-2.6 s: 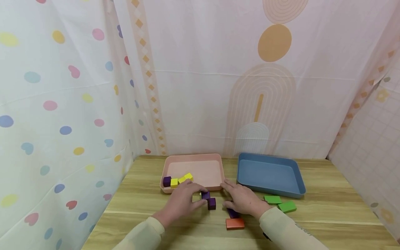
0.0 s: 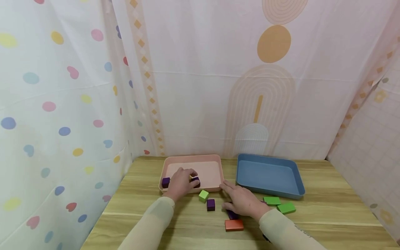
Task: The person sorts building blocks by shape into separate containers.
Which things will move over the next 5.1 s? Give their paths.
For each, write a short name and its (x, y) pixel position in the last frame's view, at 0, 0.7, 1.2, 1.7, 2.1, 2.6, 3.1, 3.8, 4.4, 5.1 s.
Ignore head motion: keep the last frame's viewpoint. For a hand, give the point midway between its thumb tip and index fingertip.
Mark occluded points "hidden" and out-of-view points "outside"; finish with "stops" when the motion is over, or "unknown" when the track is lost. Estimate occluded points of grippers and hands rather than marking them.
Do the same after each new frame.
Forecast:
left hand: (189, 178) (188, 191) (193, 200) (200, 202) (202, 203) (203, 205) (202, 206) (202, 207) (204, 206) (203, 210)

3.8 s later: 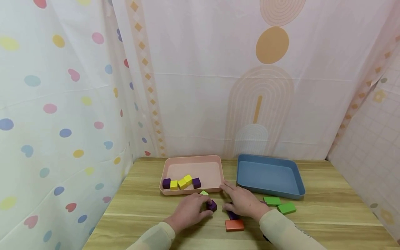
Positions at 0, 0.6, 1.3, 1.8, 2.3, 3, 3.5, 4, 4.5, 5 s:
dark purple cube: (212, 206) (212, 206) (210, 211) (204, 203) (204, 181) (205, 177) (205, 179) stops
left hand: (203, 207) (205, 206) (204, 210) (197, 202) (197, 181) stops

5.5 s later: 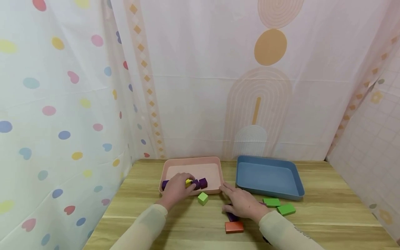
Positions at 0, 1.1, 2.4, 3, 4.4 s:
light green cube: (203, 199) (203, 199) (204, 200) (205, 202) (210, 178)
left hand: (187, 183) (194, 197) (198, 200) (199, 201) (204, 177)

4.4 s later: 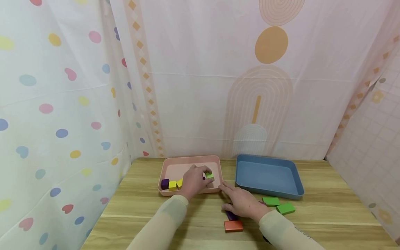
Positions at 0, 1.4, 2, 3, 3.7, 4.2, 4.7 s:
left hand: (203, 176) (204, 180) (203, 179) (201, 187) (203, 197) (205, 202) (219, 211)
right hand: (211, 194) (211, 194) (211, 194) (213, 192) (228, 192) (249, 187) (251, 187)

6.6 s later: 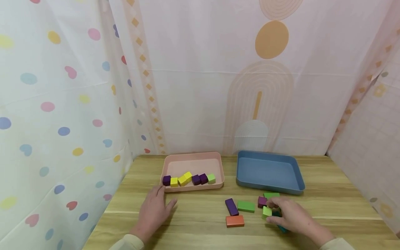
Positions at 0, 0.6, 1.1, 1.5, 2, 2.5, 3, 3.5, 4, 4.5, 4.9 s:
light green cube: (267, 212) (267, 212) (266, 210) (254, 186) (234, 168) (221, 173) (218, 177) (215, 180) stops
right hand: (255, 211) (255, 212) (254, 208) (244, 185) (223, 168) (212, 173) (208, 177) (207, 179) (206, 180) (209, 176) (223, 174)

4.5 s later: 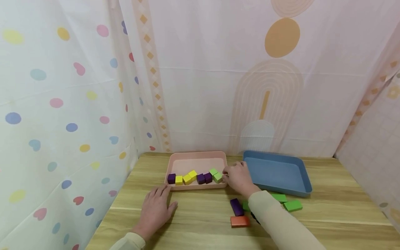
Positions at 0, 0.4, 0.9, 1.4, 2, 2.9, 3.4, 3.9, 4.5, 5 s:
magenta cube: (268, 203) (268, 203) (268, 203) (268, 203) (268, 203) (268, 203) (268, 204) (253, 186) (229, 171) (221, 178)
right hand: (214, 175) (228, 174) (244, 181) (257, 185) (256, 198) (257, 204) (257, 203) (242, 186) (218, 172) (211, 177)

